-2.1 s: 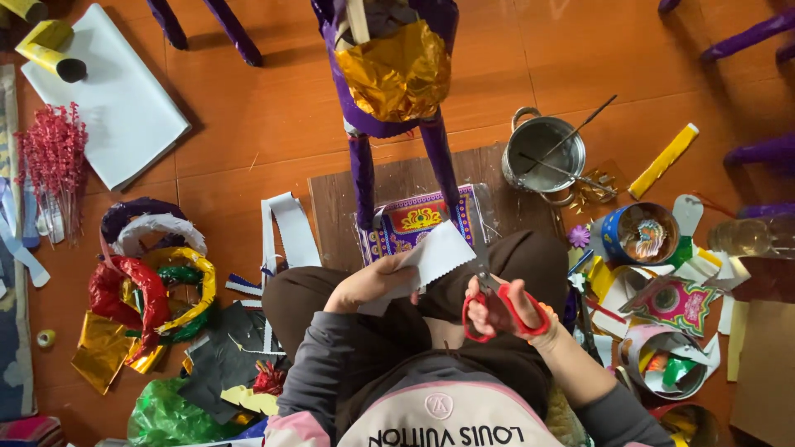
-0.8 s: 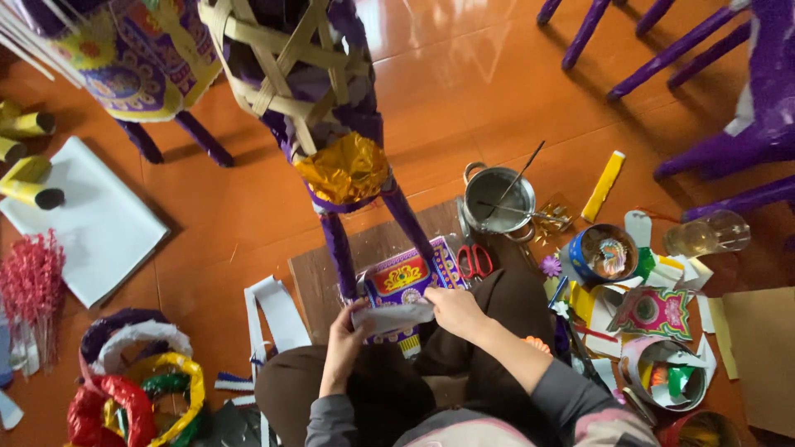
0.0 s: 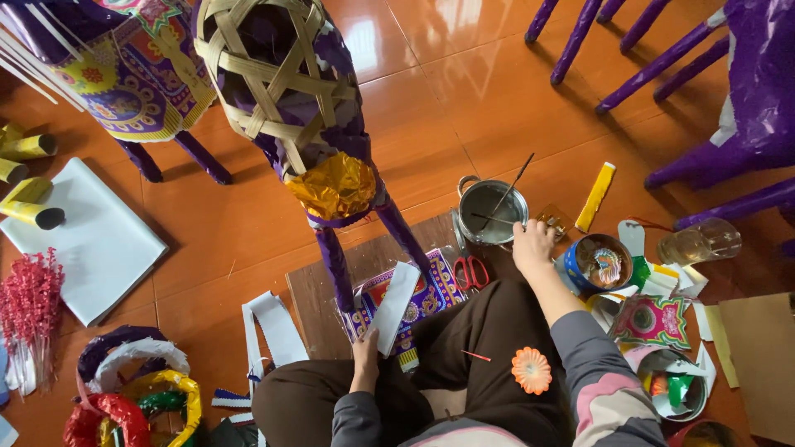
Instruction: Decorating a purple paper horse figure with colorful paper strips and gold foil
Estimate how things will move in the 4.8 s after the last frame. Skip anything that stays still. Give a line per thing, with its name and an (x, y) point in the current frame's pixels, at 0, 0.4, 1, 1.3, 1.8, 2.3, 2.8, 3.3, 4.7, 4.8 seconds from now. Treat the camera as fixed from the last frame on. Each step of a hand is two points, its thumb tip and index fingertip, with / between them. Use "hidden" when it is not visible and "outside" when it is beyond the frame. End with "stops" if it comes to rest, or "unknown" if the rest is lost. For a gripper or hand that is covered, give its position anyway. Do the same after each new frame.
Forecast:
purple and white paper strip: (394, 305) (393, 303) (388, 298) (380, 301) (382, 304) (376, 306) (376, 301) (379, 287) (358, 271) (327, 256)
purple and white paper strip: (394, 305) (396, 304) (396, 292) (380, 292) stops
thin glue stick: (499, 221) (494, 244) (475, 243) (471, 254) (364, 291) (357, 290) (388, 337) (414, 326) hidden hidden
left hand: (376, 328)/(377, 325) (383, 327)/(375, 322) (375, 327)/(373, 323) (383, 325)/(380, 325) (390, 327)/(386, 328) (387, 329)/(384, 329) (386, 325)/(389, 323) (370, 289)/(372, 283) (294, 304)/(286, 296) (240, 288)/(226, 280)
right hand: (516, 242)/(519, 223) (495, 256)/(492, 248) (478, 258)/(470, 259) (483, 285)/(476, 287) (397, 303)/(385, 295) (390, 309)/(387, 298) (420, 355)/(407, 338) (445, 356)/(432, 337) (458, 215)/(460, 217) (475, 134)/(489, 164)

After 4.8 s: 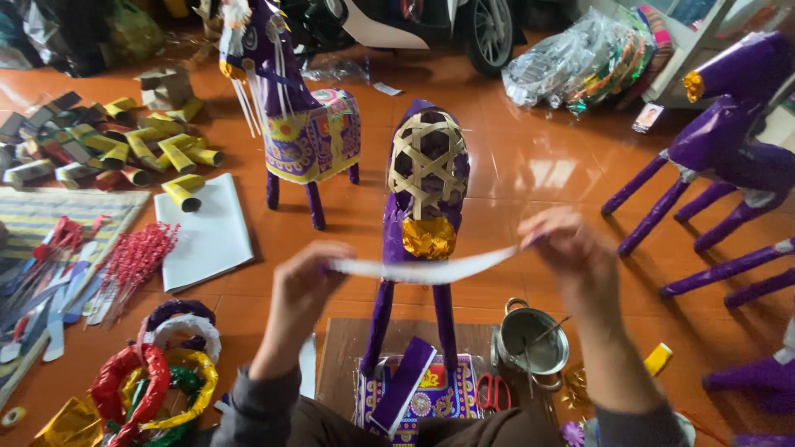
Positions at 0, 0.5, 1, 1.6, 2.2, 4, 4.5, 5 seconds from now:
purple and white paper strip: (425, 269) (420, 112) (419, 114) (421, 116) (420, 117) (423, 127) hidden hidden
purple paper horse with woven bamboo head and gold muzzle: (424, 215) (424, 215) (424, 215) (424, 215) (424, 215) (424, 215) (424, 215) (420, 251)
left hand: (359, 270)/(357, 260) (335, 107)/(353, 87) (365, 150)/(377, 142) (372, 152)/(380, 139) (394, 172)/(395, 149) (394, 193)/(396, 172) (323, 346)/(327, 341) (376, 399)/(378, 403)
right hand: (547, 228)/(551, 250) (517, 111)/(500, 100) (492, 159)/(473, 144) (477, 170)/(462, 148) (470, 174)/(460, 154) (486, 207)/(473, 165) (451, 357)/(455, 343) (377, 345)/(403, 316)

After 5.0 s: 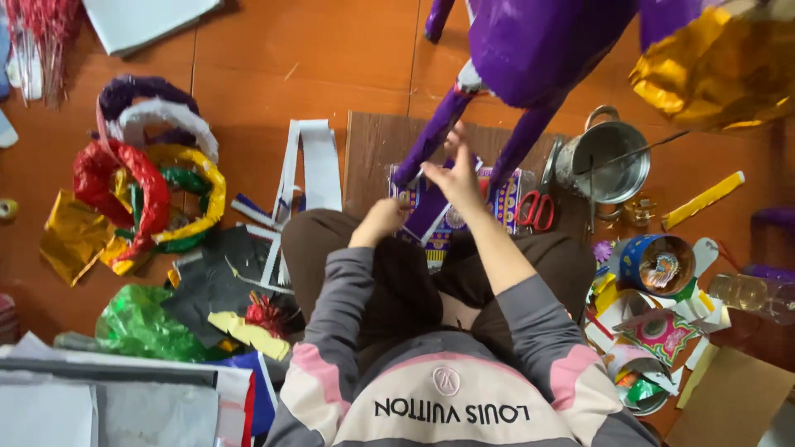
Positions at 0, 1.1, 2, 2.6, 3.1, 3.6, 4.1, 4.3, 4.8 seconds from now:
purple and white paper strip: (431, 211) (431, 211) (431, 211) (444, 198) (457, 214) (443, 188) (439, 187) stops
purple and white paper strip: hidden hidden hidden (443, 197) (454, 213) (441, 187) hidden hidden hidden
thin glue stick: (591, 192) (591, 192) (591, 192) (591, 192) (591, 192) (600, 184) (584, 184) (571, 175) (575, 168)
purple paper horse with woven bamboo head and gold muzzle: (547, 43) (569, 9) (542, 0) stops
left hand: (407, 209)/(408, 211) (413, 189)/(396, 152) (403, 211)/(395, 204) (428, 223)/(420, 215) (432, 209)/(436, 196) (428, 222)/(423, 217) (419, 215)/(419, 201) (415, 213)/(414, 197) (415, 207)/(413, 200)
right hand: (422, 165)/(459, 128) (397, 146)/(407, 147) (435, 243)/(434, 229) (434, 242)/(440, 223) (456, 214)/(464, 206) (582, 205)/(604, 200) (587, 220)/(591, 201) (559, 198)/(552, 190) (566, 196)/(552, 188)

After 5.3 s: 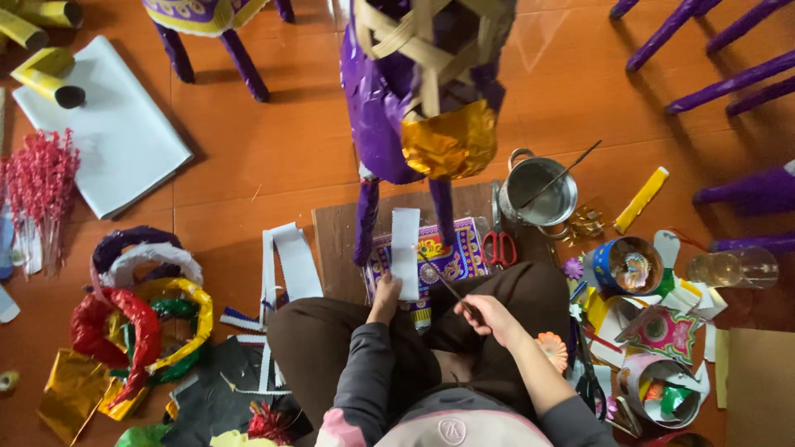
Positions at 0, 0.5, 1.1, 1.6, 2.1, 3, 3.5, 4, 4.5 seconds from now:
purple and white paper strip: (405, 253) (406, 259) (406, 251) (405, 247) (408, 259) (409, 256) (407, 253) (417, 256) (425, 259)
thin glue stick: (452, 293) (419, 243) (433, 299) (441, 313) (414, 239) (433, 249) (511, 250) (562, 245) (562, 245)
left hand: (407, 280)/(400, 271) (410, 284)/(403, 276) (405, 295)/(403, 283) (418, 296)/(405, 278) (418, 302)/(403, 286) (417, 307)/(409, 285) (414, 266)/(409, 251) (404, 257)/(412, 248) (407, 259)/(418, 248)
right hand: (466, 302)/(459, 308) (434, 269)/(425, 256) (449, 325)/(439, 311) (459, 335)/(450, 322) (425, 268)/(420, 249) (449, 275)/(441, 252) (506, 293)/(502, 274) (491, 250)/(487, 242) (447, 279)/(447, 278)

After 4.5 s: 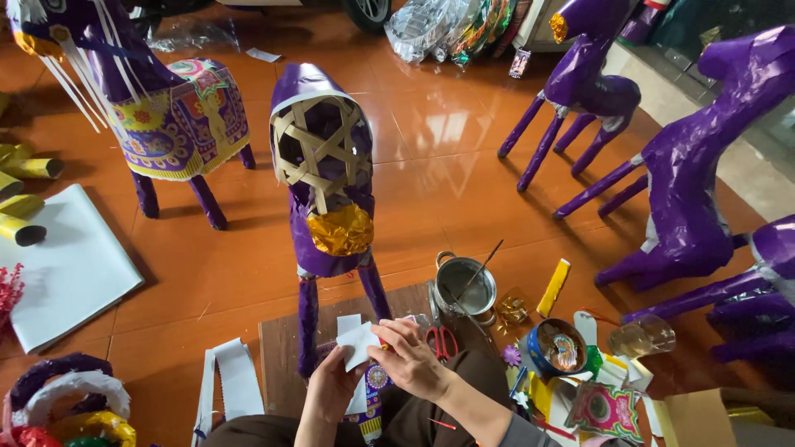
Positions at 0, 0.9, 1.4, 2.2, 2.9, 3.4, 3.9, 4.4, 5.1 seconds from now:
purple and white paper strip: (359, 344) (357, 311) (316, 80) (306, 124) (303, 130) (298, 135) (293, 134) (299, 130) (307, 124)
purple and white paper strip: (354, 379) (354, 379) (354, 379) (354, 379) (354, 379) (354, 379) (354, 379) (354, 379) (356, 358)
thin glue stick: (470, 317) (470, 317) (470, 317) hidden hidden hidden hidden hidden (451, 300)
left hand: (344, 347)/(354, 338) (300, 344)/(301, 334) (167, 98)/(119, 56) (242, 134)/(242, 105) (266, 142)/(269, 119) (278, 168)/(299, 164) (300, 191)/(294, 169) (312, 370)/(307, 362) (359, 405)/(342, 390)
right hand: (372, 351)/(370, 348) (453, 283)/(440, 282) (451, 68)/(453, 90) (376, 130)/(371, 139) (366, 135)/(354, 117) (362, 155)/(347, 138) (362, 156)/(356, 134) (454, 320)/(461, 308) (451, 327)/(450, 320)

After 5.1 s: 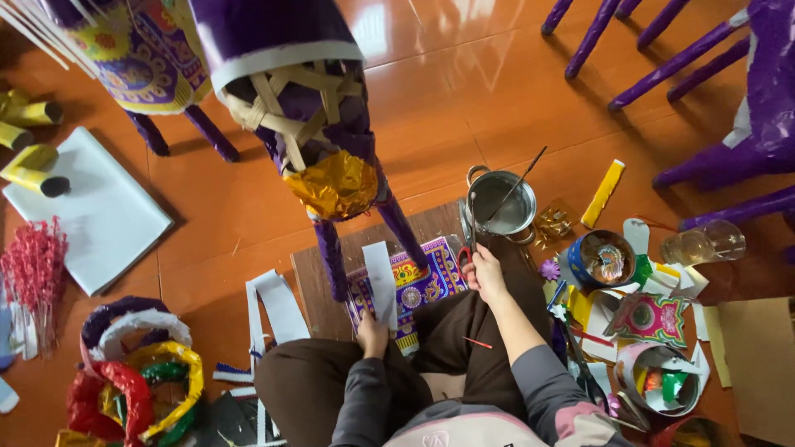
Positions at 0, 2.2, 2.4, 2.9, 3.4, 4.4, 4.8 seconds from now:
purple and white paper strip: (380, 284) (383, 282) (388, 278) (383, 264) (395, 266) (362, 286) (350, 271)
thin glue stick: (473, 226) (410, 315) (403, 316) (449, 277) (500, 234) hidden hidden
left hand: (389, 323)/(372, 311) (393, 297)/(396, 295) (381, 272)/(387, 270) (370, 263)/(377, 253) (379, 264)/(388, 258) (275, 333)/(269, 330) (229, 333)/(229, 322)
right hand: (476, 251)/(475, 243) (440, 343)/(427, 330) (441, 346)/(424, 330) (472, 314)/(462, 297) (430, 257)/(421, 252) (439, 228)/(445, 222) (444, 195)/(462, 194)

